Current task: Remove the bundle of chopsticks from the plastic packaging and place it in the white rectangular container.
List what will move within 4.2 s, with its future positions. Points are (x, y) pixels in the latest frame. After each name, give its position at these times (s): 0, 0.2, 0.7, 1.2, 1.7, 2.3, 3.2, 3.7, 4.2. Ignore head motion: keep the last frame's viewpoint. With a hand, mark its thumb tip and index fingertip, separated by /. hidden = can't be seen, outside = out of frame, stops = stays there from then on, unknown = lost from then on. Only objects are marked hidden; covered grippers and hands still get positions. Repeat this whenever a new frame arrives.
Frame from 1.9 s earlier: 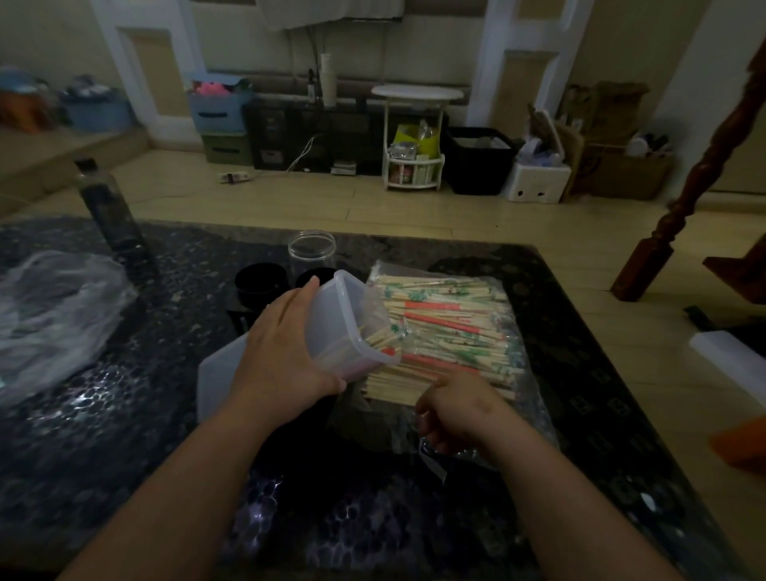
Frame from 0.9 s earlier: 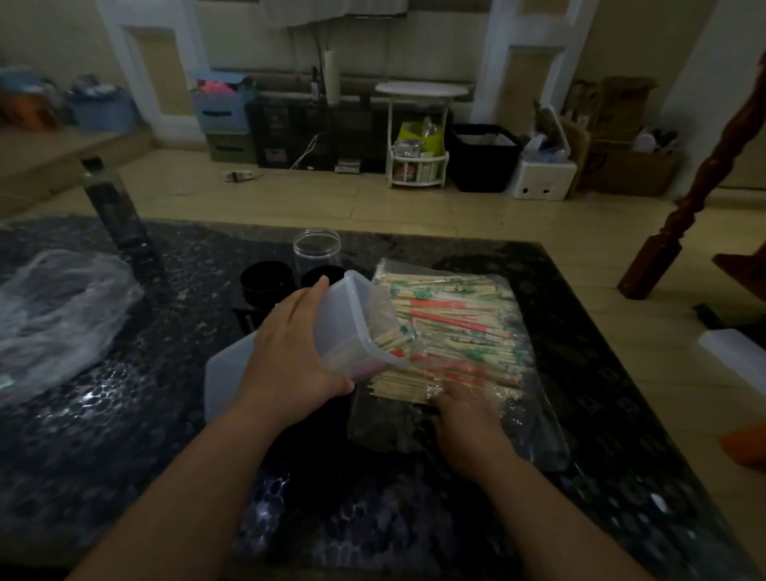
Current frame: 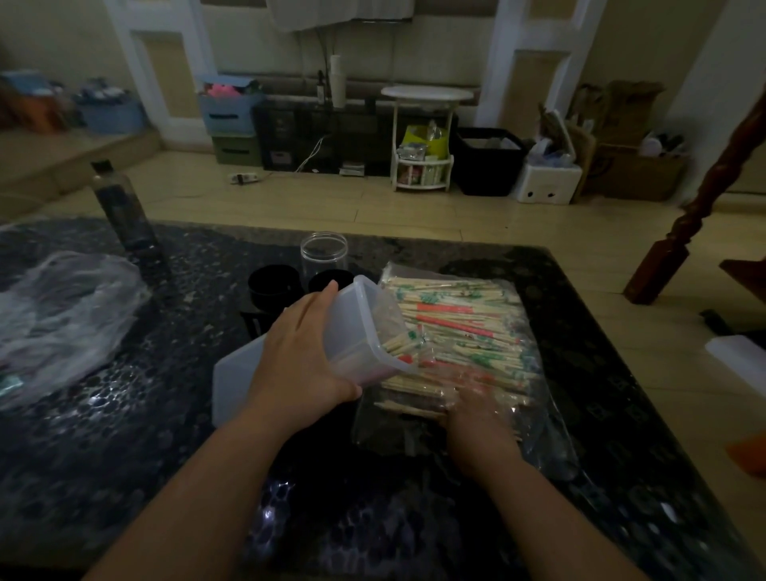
bundle of wrapped wooden chopsticks: (452, 416) (455, 416) (453, 412) (460, 415) (465, 381) (533, 335) (401, 346) hidden hidden
left hand: (366, 390)/(334, 276) (366, 391)/(332, 277) (365, 388)/(331, 275) (366, 388)/(332, 275) (376, 378)/(330, 274) (368, 389)/(334, 276) stops
right hand: (445, 424)/(443, 396) (447, 423)/(446, 391) (440, 428)/(442, 381) (441, 420)/(443, 409) (440, 377)/(461, 379) (486, 288)/(472, 312) (440, 328)/(436, 324) (434, 392)/(441, 409) (432, 421)/(434, 366)

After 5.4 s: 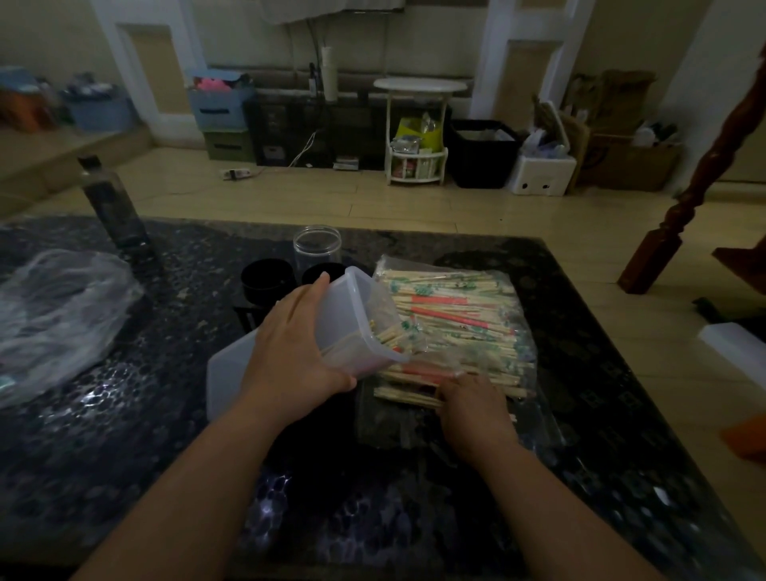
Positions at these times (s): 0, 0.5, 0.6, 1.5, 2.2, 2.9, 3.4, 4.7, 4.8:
bundle of wrapped wooden chopsticks: (446, 400) (448, 407) (448, 407) (453, 404) (463, 333) (494, 316) (416, 340) hidden hidden
right hand: (441, 405)/(437, 391) (436, 421)/(442, 371) (435, 418)/(438, 366) (423, 412)/(433, 398) (453, 322)/(457, 318) (468, 286)/(455, 309) (416, 330)/(422, 322) (424, 421)/(412, 421) (431, 410)/(428, 370)

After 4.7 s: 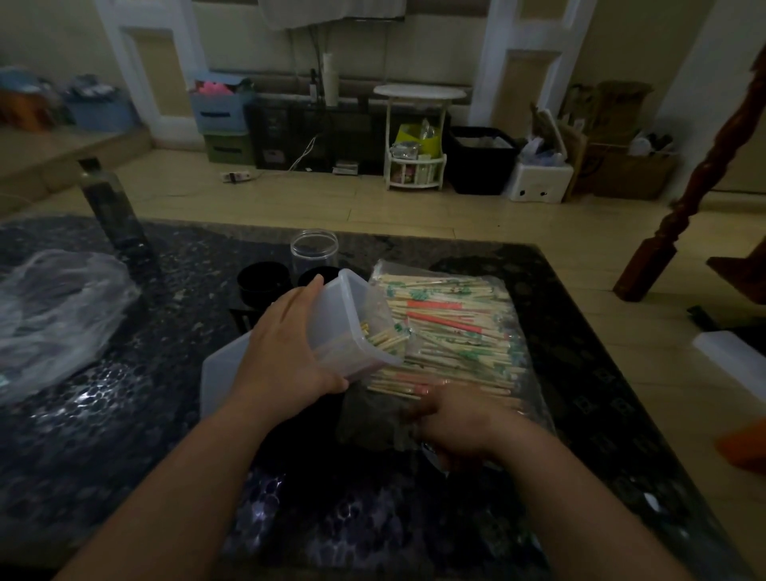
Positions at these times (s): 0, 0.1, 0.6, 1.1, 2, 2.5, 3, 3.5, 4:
bundle of chopsticks in red-printed wrappers: hidden hidden (442, 396) (445, 410) (452, 416) (462, 410) (461, 395) (446, 361) (497, 325)
right hand: (416, 424)/(405, 425) (424, 414)/(421, 374) (435, 414)/(427, 382) (420, 418)/(427, 397) (433, 422)/(432, 395) (443, 406)/(435, 381) (419, 391)/(433, 391) (445, 315)/(456, 341) (481, 288)/(464, 314)

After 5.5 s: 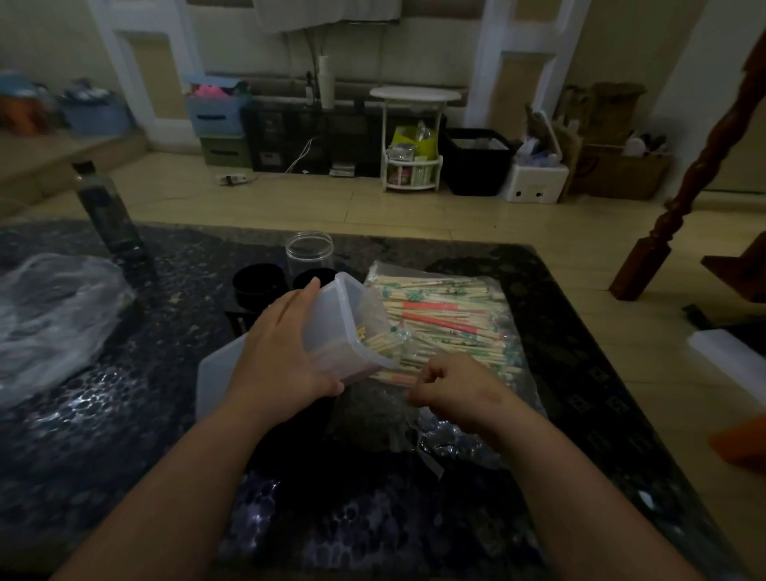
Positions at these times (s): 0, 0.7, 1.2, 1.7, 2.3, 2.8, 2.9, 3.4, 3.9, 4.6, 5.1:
bundle of chopsticks in red-printed wrappers: hidden hidden (442, 402) (442, 406) (441, 410) (442, 413) (441, 416) (454, 409) (447, 374) (488, 316) (425, 335)
left hand: (347, 386)/(314, 273) (348, 385)/(315, 273) (346, 382)/(309, 270) (347, 382)/(312, 271) (348, 384)/(315, 273) (348, 385)/(316, 272) (348, 383)/(315, 272) (348, 383)/(315, 272) (373, 373)/(318, 274) (348, 393)/(322, 278) (350, 396)/(328, 280)
right hand: (407, 393)/(419, 402) (420, 409)/(412, 406) (436, 404)/(430, 379) (428, 403)/(439, 385) (429, 412)/(438, 403) (418, 402)/(433, 395) (424, 423)/(440, 403) (435, 411)/(432, 393) (417, 352)/(441, 372) (469, 283)/(445, 315) (443, 304)/(453, 315)

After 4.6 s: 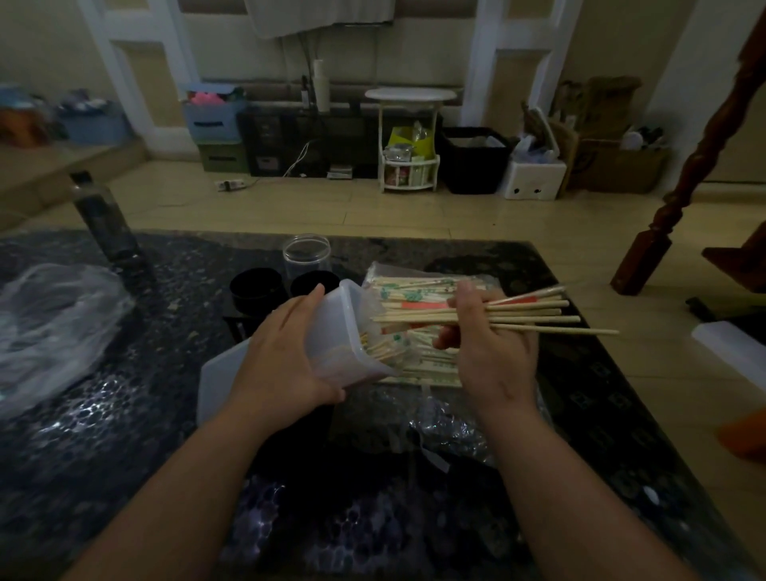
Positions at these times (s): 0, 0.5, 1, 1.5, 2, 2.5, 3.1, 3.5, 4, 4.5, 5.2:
bundle of chopsticks in red-printed wrappers: (485, 314) (423, 335) (389, 348) hidden hidden hidden hidden hidden hidden hidden hidden
left hand: (347, 395)/(318, 281) (349, 399)/(325, 282) (350, 400)/(326, 283) (349, 396)/(319, 281) (347, 390)/(314, 277) (347, 390)/(312, 277) (346, 384)/(308, 275) stops
right hand: (465, 281)/(442, 314) (440, 303)/(451, 314) (401, 338)/(405, 328) (435, 334)/(426, 328) (403, 428)/(388, 435) (429, 430)/(433, 420) (433, 404)/(435, 380) (440, 397)/(444, 384) (431, 398)/(423, 390) (437, 401)/(433, 399) (442, 393)/(429, 382)

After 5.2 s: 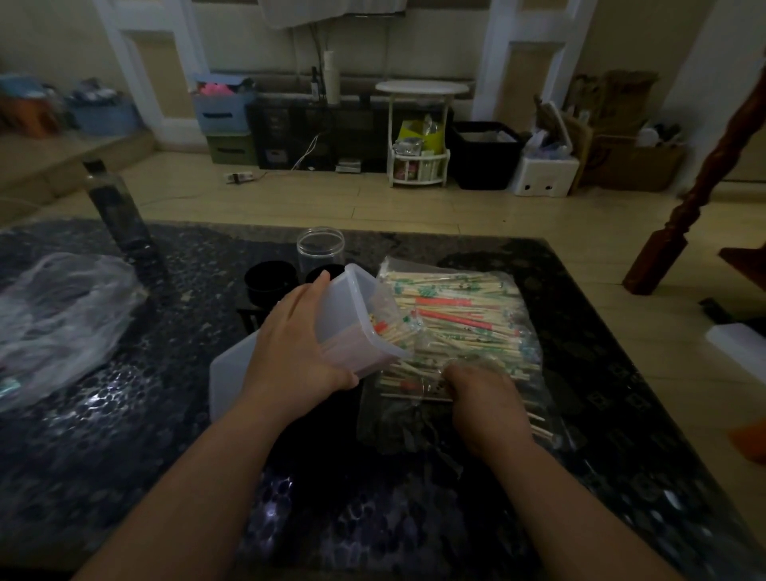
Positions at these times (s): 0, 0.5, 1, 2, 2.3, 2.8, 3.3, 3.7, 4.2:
bundle of chopsticks in green-printed wrappers: (468, 399) (477, 406) (482, 374) (504, 343) (502, 318) (484, 322) (444, 336) hidden hidden
left hand: (361, 379)/(324, 266) (363, 378)/(326, 267) (366, 373)/(321, 267) (372, 373)/(335, 271) (369, 380)/(337, 272) (364, 392)/(340, 276) (367, 393)/(343, 275) (367, 392)/(340, 274) (365, 386)/(333, 271)
right hand: (458, 391)/(444, 379) (437, 405)/(440, 392) (428, 366)/(450, 359) (452, 301)/(447, 304) (462, 283)/(458, 307) (431, 310)/(431, 322) (464, 302)/(460, 311) (444, 319)/(451, 317) (449, 340)/(452, 351)

